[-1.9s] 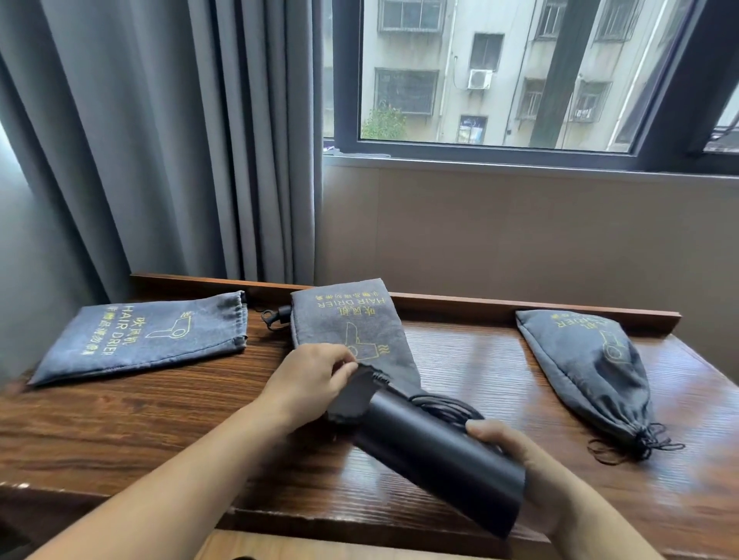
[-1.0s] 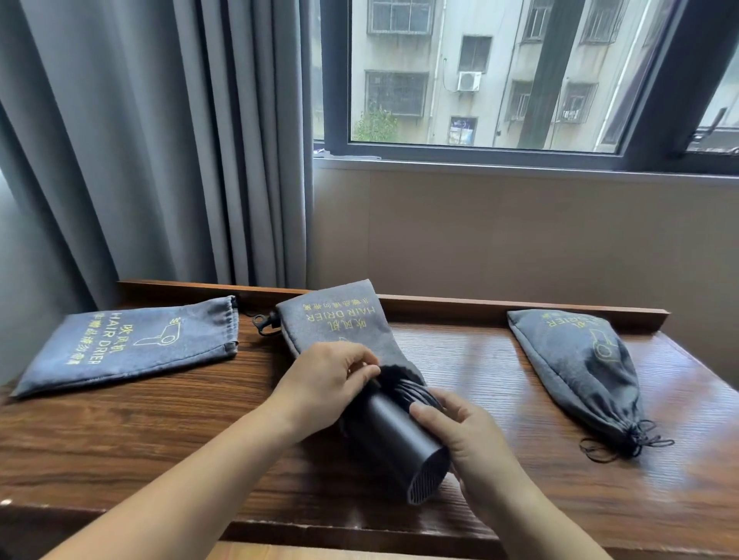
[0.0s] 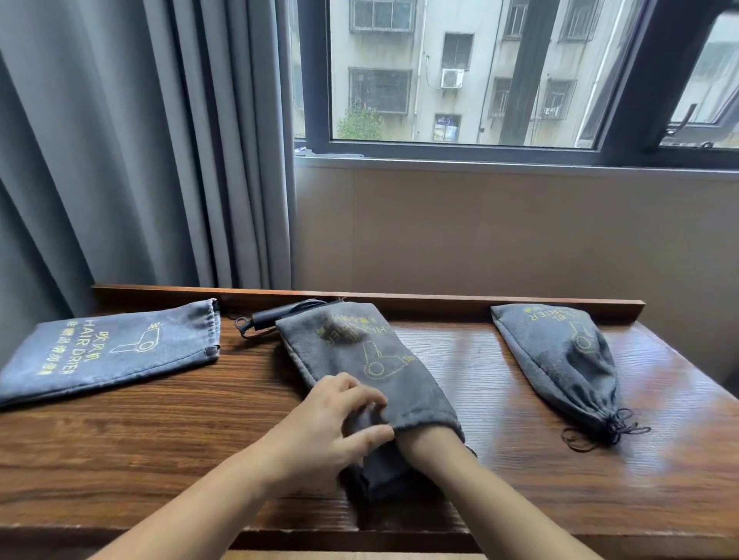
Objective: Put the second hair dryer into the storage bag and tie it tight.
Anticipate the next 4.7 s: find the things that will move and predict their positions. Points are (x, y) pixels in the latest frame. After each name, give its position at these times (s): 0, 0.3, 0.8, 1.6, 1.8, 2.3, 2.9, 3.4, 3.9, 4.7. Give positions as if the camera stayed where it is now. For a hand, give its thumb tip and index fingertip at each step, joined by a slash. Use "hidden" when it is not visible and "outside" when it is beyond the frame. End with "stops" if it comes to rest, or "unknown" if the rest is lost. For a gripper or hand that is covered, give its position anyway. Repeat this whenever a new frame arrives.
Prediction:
gray drawstring bag: (367, 381) (370, 376) (394, 372) (391, 374) (391, 367) stops
left hand: (392, 429)/(390, 397) (370, 449)/(394, 387) (354, 420)/(380, 358) (289, 433)/(276, 444) (258, 435)/(245, 446) (372, 439)/(358, 414) (321, 419)/(304, 433) (383, 433)/(361, 434) (373, 414)/(361, 422) (381, 455)/(354, 476)
right hand: (403, 417)/(399, 410) (425, 420)/(453, 448) (424, 461)/(433, 382) (489, 445)/(498, 459) (523, 435)/(531, 449) (413, 459)/(434, 439) (473, 427)/(487, 447) (407, 441)/(418, 425) (421, 417)/(439, 427) (411, 457)/(419, 481)

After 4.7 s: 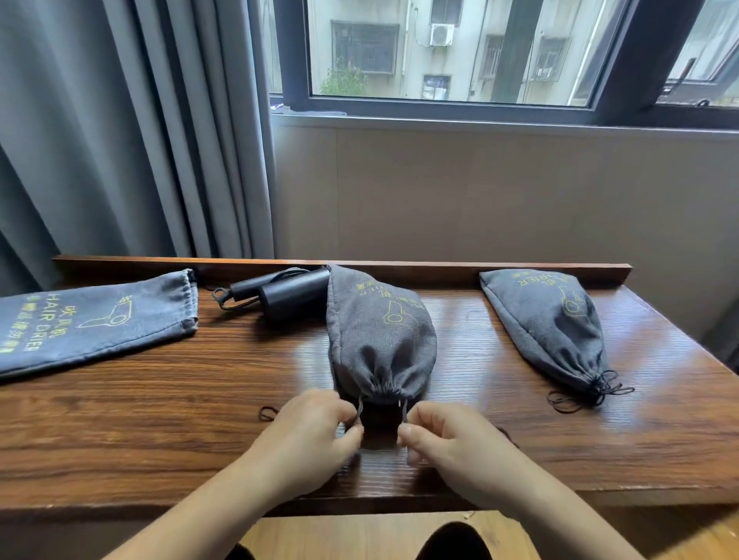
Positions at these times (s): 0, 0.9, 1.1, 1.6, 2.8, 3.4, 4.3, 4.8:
left hand: (366, 424)/(339, 446) (372, 406)/(384, 426) (362, 407)/(355, 439) (364, 420)/(365, 446) (363, 399)/(375, 411) (346, 399)/(345, 415) (375, 400)/(366, 425) (377, 410)/(373, 431)
right hand: (397, 425)/(405, 448) (382, 453)/(389, 409) (422, 416)/(406, 416) (372, 412)/(372, 399) (405, 445)/(410, 393) (422, 418)/(441, 424) (408, 408)/(436, 423) (423, 401)/(442, 440)

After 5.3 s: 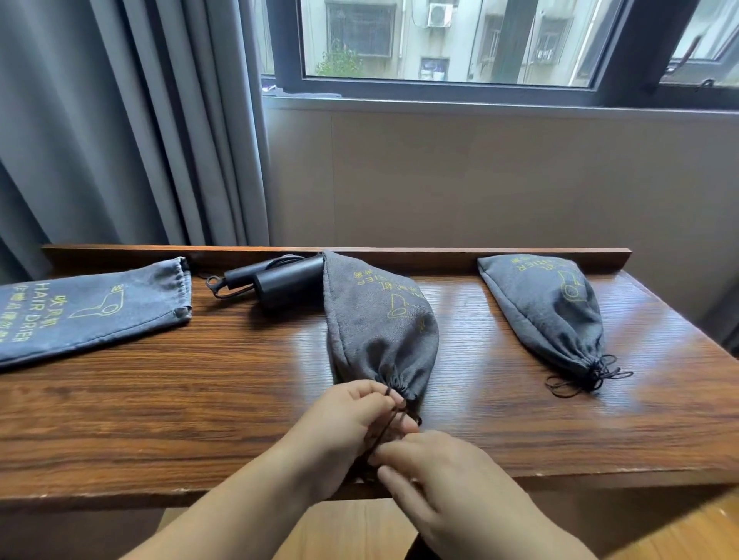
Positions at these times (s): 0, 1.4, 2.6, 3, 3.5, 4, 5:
left hand: (392, 404)/(403, 407) (374, 404)/(385, 403) (383, 394)/(374, 397) (339, 372)/(340, 381) (346, 361)/(352, 363) (405, 382)/(415, 386) (385, 370)/(402, 380)
right hand: (376, 466)/(388, 468) (392, 403)/(397, 411) (362, 438)/(388, 374) (433, 389)/(433, 367) (438, 391)/(436, 389) (419, 388)/(442, 418) (398, 386)/(400, 391)

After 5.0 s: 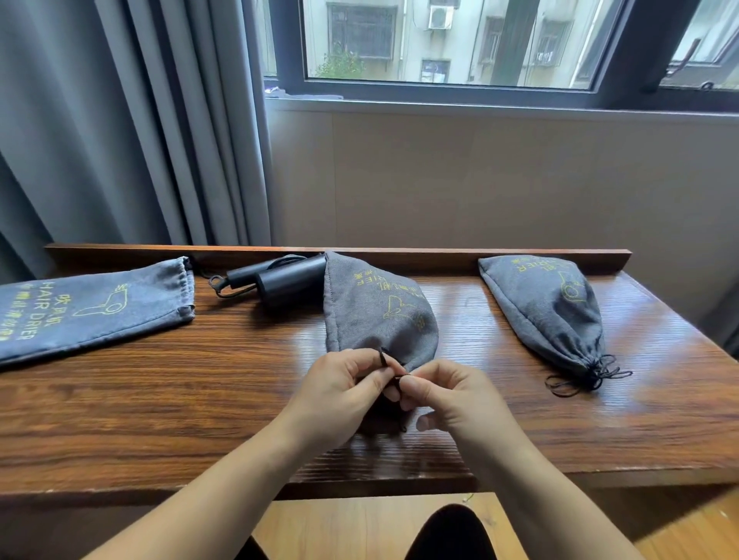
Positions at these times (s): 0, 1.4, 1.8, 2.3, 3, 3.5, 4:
left hand: (386, 368)/(404, 378) (386, 378)/(396, 387) (382, 371)/(392, 380) (394, 393)/(369, 383) (392, 377)/(401, 366) (394, 379)/(389, 369) (397, 384)/(415, 357)

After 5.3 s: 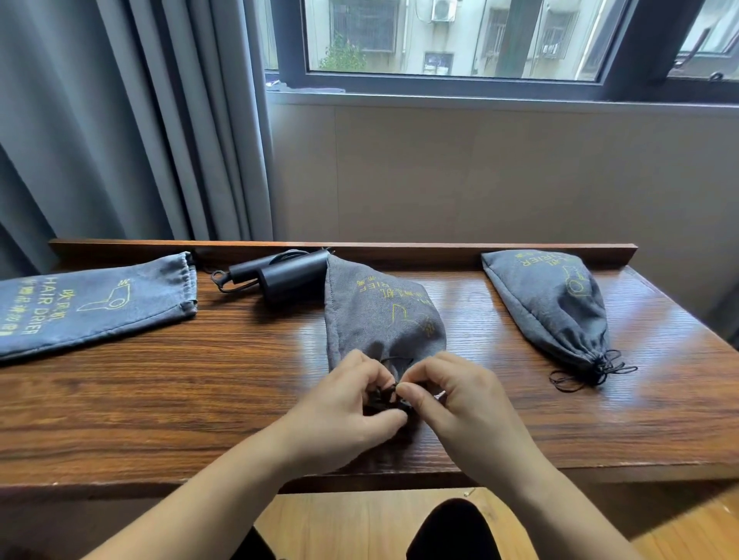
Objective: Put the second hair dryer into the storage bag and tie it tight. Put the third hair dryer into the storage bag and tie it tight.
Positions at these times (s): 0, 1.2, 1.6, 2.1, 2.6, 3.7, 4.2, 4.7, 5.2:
gray drawstring bag: (383, 328) (386, 333) (388, 336) (415, 325) (458, 297) (468, 302) stops
black hair dryer: (286, 274) (286, 274) (286, 274) (286, 274) (287, 268) (270, 339) (239, 348) (246, 353) (246, 361)
gray drawstring bag: (92, 304) (92, 304) (92, 304) (92, 304) (92, 304) (92, 304) (57, 309) (78, 313) (70, 337)
left hand: (401, 405)/(394, 396) (346, 415)/(334, 423) (350, 347)/(357, 318) (362, 340)/(370, 316) (334, 313)/(333, 289) (217, 315)/(232, 292) (138, 324)/(136, 347) (107, 340)/(116, 345) (105, 369)/(115, 351)
right hand: (398, 387)/(401, 393) (419, 399)/(431, 408) (413, 359)/(418, 327) (395, 359)/(401, 308) (416, 319)/(416, 292) (281, 372)/(272, 312) (242, 354)/(244, 301) (187, 334)/(183, 317) (178, 318)/(165, 329)

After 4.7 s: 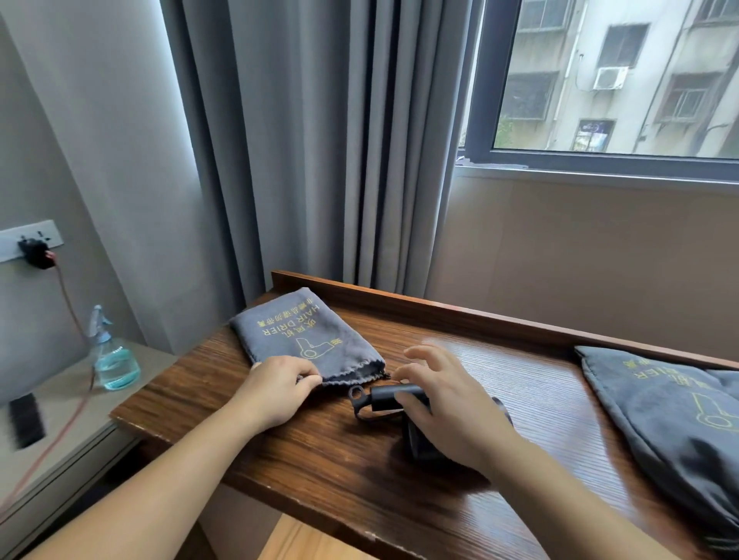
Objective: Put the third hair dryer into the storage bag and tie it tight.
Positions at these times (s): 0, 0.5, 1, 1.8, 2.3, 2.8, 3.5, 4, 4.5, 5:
black hair dryer: (439, 421) (436, 429) (451, 420) (586, 474) (583, 476) (570, 477) (531, 453) (549, 480) (564, 452) hidden
gray drawstring bag: (303, 341) (294, 358) (315, 367) (315, 367) (335, 363) (341, 369) (403, 387) (428, 383) (474, 376) (495, 402)
left hand: (319, 369)/(321, 375) (324, 399)/(326, 382) (447, 445)/(437, 381) (575, 492)/(582, 427) (462, 418)/(436, 384) (392, 381)/(394, 395) (512, 421)/(511, 421) (571, 419)/(559, 424) (563, 420)/(557, 427) (553, 462)/(553, 467)
right hand: (396, 388)/(389, 370) (385, 369)/(368, 375) (418, 366)/(416, 376) (601, 450)/(596, 425) outside/(584, 421) outside/(572, 431) (509, 493)/(539, 411) (513, 498)/(520, 437) (518, 455)/(543, 436) (514, 469)/(507, 452)

